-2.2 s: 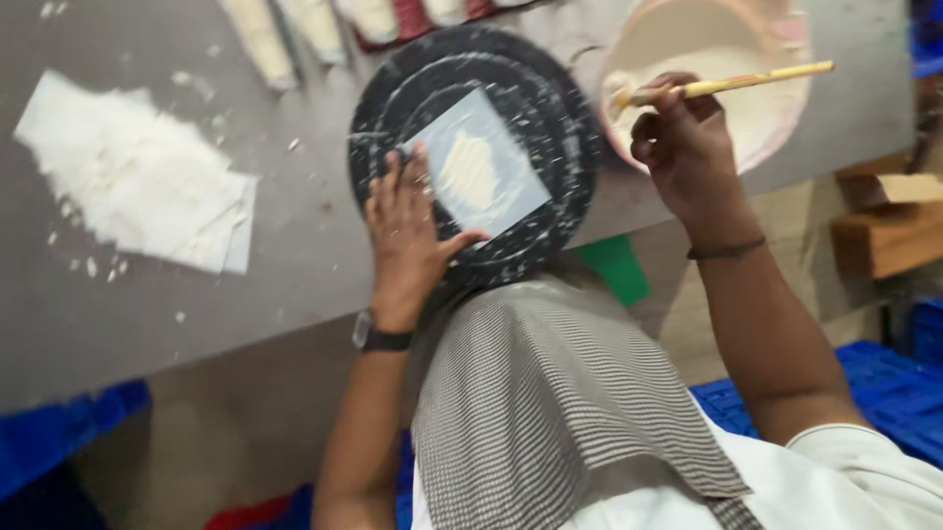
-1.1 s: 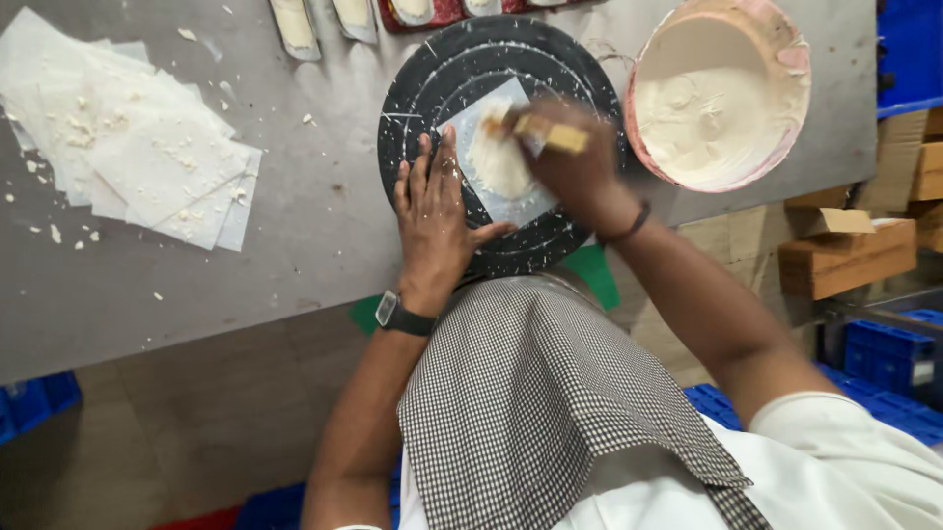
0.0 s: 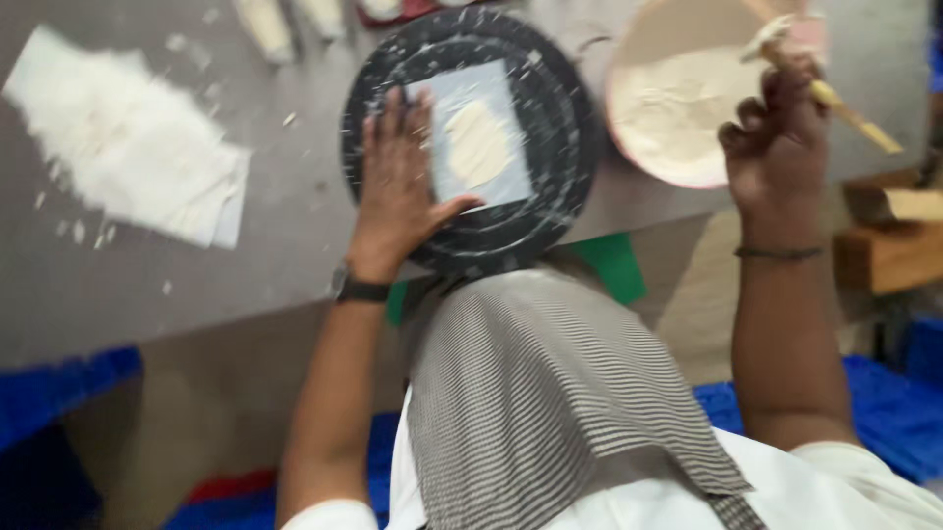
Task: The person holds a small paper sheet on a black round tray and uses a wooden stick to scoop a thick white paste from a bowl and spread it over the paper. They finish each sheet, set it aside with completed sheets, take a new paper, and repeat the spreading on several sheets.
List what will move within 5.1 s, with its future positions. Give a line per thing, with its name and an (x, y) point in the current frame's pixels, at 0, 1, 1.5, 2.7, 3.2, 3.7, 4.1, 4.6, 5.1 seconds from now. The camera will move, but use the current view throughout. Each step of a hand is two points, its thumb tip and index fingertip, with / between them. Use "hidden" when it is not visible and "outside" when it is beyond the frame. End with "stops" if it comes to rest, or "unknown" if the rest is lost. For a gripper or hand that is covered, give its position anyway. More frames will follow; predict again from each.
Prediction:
wooden-handled brush: (825, 93) (523, 158) (551, 160) (538, 130) (555, 161) (577, 142) (676, 122) (903, 100) (811, 58)
small translucent paper sheet: (474, 138) (469, 151) (469, 151) (469, 151) (469, 151) (469, 151) (469, 151) (469, 151) (454, 151)
left hand: (482, 207)/(420, 95) (504, 215)/(422, 102) (485, 218)/(418, 95) (503, 218)/(423, 111) (504, 221)/(423, 116) (499, 224)/(420, 115) (451, 165)/(399, 94) (415, 131)/(394, 112) (396, 105)/(395, 100)
right hand: (799, 71)/(785, 72) (501, 129)/(498, 127) (506, 134)/(510, 125) (480, 124)/(484, 118) (505, 138)/(509, 133) (536, 144)/(537, 143) (609, 113)/(608, 104) (883, 62)/(858, 91) (776, 61)/(784, 54)

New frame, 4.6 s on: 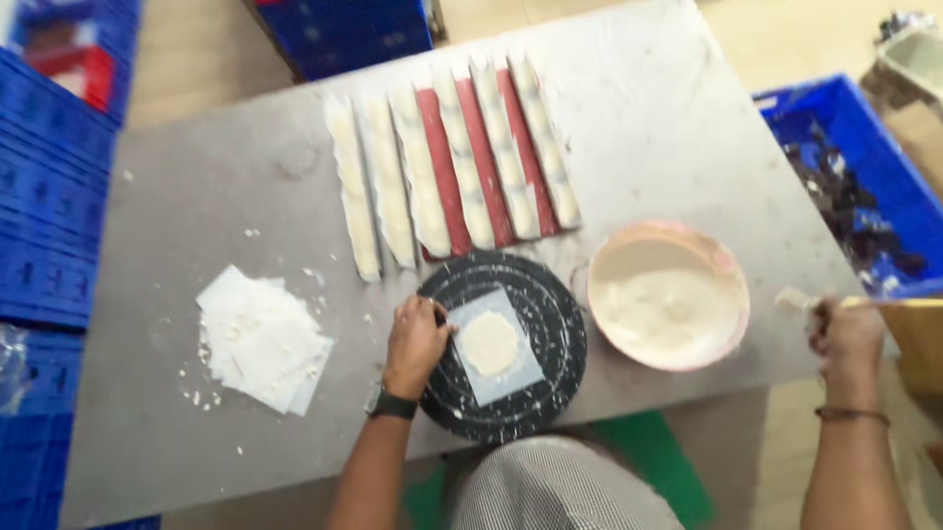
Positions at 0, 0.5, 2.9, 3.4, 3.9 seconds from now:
wooden-handled brush: (862, 303) (760, 277) (752, 269) stops
left hand: (455, 328)/(440, 314) (442, 309)/(442, 306) (490, 351)/(473, 332) (507, 365)/(497, 353) (485, 348)/(480, 340)
right hand: (818, 276)/(810, 297) (726, 277)/(733, 272) unknown

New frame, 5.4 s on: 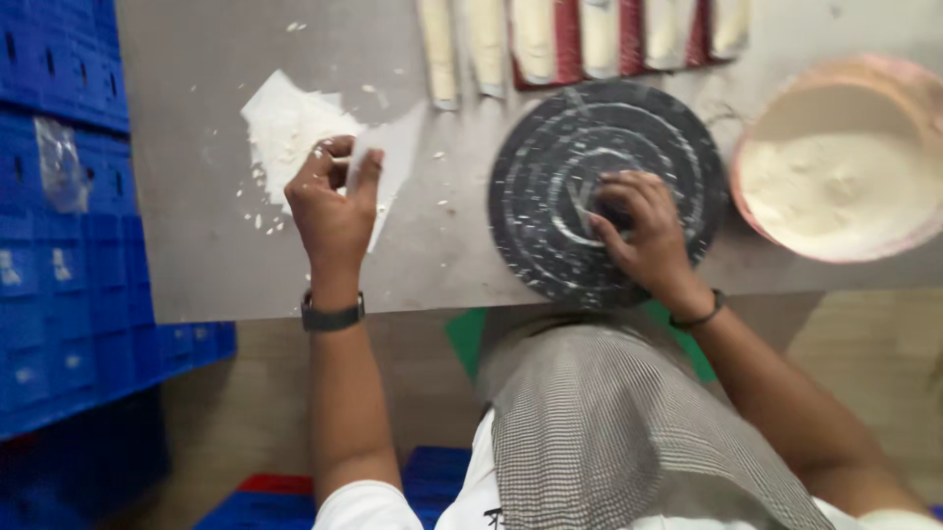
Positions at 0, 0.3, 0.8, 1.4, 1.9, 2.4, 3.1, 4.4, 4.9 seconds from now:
wooden-handled brush: outside outside outside outside outside (887, 185) (848, 168) (649, 216) (928, 183)
small translucent paper sheet: (383, 165) (596, 214) (578, 211) (602, 192) stops
left hand: (382, 155)/(363, 150) (575, 189)/(560, 155) (567, 228)/(529, 181) (567, 192)/(539, 150) (584, 195)/(568, 161) (576, 196)/(560, 167) (593, 240)/(551, 157) (610, 252)/(561, 160) (592, 257)/(549, 161)
right hand: (593, 217)/(605, 193) (649, 206)/(667, 175) (913, 203)/(930, 202) (937, 165)/(942, 192) (909, 178)/(907, 180) (811, 171)/(816, 159) (721, 174)/(716, 168) (627, 203)/(636, 206) (852, 198)/(861, 192)

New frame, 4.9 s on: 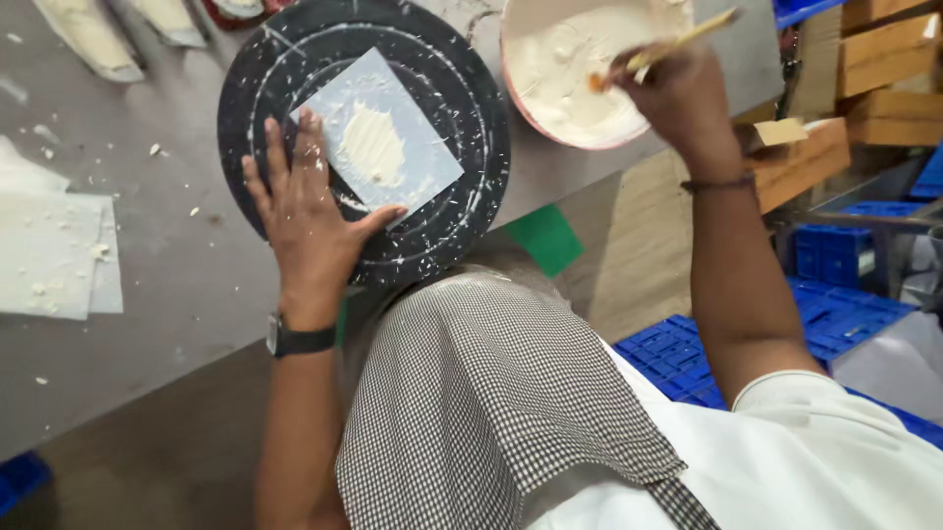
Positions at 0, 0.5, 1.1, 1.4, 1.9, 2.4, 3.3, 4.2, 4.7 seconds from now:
wooden-handled brush: (663, 50) (730, 80) (516, 114) (472, 128) (443, 154) (566, 21) (753, 36) (721, 28) (488, 56)
left hand: (408, 213)/(310, 118) (398, 220)/(303, 122) (420, 210)/(321, 110) (429, 202)/(329, 105) (429, 201)/(333, 101) (431, 202)/(326, 109) (368, 179)/(286, 118) (333, 165)/(292, 137) (428, 207)/(297, 120)
right hand: (615, 76)/(620, 68) (658, 51)/(673, 29) (433, 151)/(440, 137) (424, 122)/(426, 129) (400, 139)/(403, 131) (462, 40)/(480, 27) (702, 31)/(684, 53) (722, 8)/(700, 13) (405, 115)/(407, 101)

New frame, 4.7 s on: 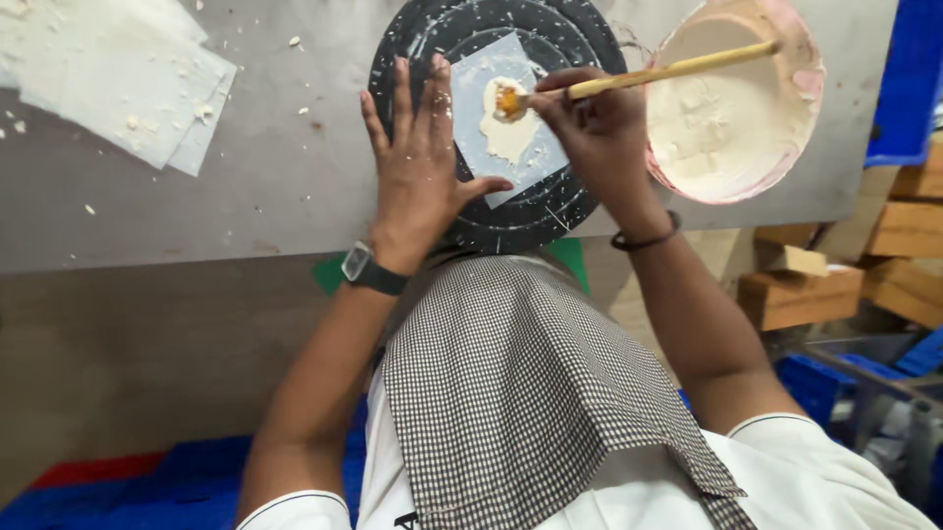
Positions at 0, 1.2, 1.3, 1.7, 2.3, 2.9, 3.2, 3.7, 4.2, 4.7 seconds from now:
wooden-handled brush: (637, 77) (568, 124) (609, 109) (649, 134) (649, 97) (601, 84) (636, 78) (632, 111) (693, 131) (800, 151)
left hand: (512, 192)/(435, 66) (506, 192)/(436, 71) (506, 192)/(436, 69) (503, 201)/(432, 77) (500, 185)/(472, 47) (522, 187)/(455, 67) (515, 184)/(449, 64) (512, 185)/(445, 65) (508, 191)/(444, 65) (476, 217)/(421, 126)
right hand: (537, 100)/(543, 89) (524, 111)/(526, 106) (529, 121)/(529, 121) (562, 113)/(572, 110) (555, 101)/(566, 88) (547, 86)/(549, 85) (546, 101)/(548, 110) (549, 123)/(553, 121) (598, 112)/(611, 104) (726, 144)/(738, 133)

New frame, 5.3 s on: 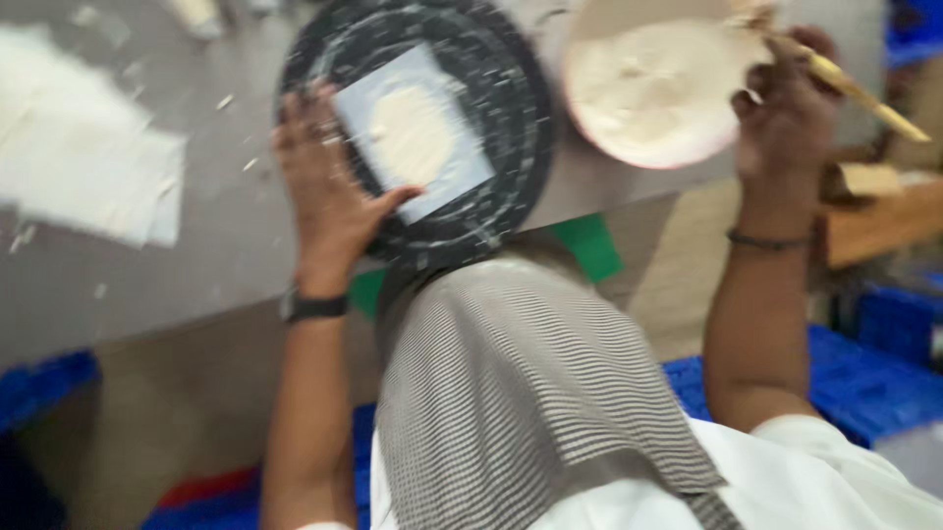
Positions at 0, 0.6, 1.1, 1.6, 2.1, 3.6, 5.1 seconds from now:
wooden-handled brush: (832, 77) (473, 107) (499, 65) (521, 89) (556, 102) (780, 24) (780, 24)
small translucent paper sheet: (413, 132) (418, 134) (418, 134) (418, 134) (418, 134) (390, 122) (516, 34)
left hand: (431, 191)/(318, 82) (462, 198)/(358, 95) (469, 195)/(361, 95) (459, 197)/(352, 98) (451, 198)/(347, 100) (293, 115)/(350, 95) (377, 138)/(372, 132)
right hand: (783, 49)/(803, 40) (426, 126)/(434, 113) (439, 88)/(436, 79) (471, 110)/(469, 116) (484, 104)/(487, 96) (443, 188)/(445, 178) (529, 29)/(546, 38)

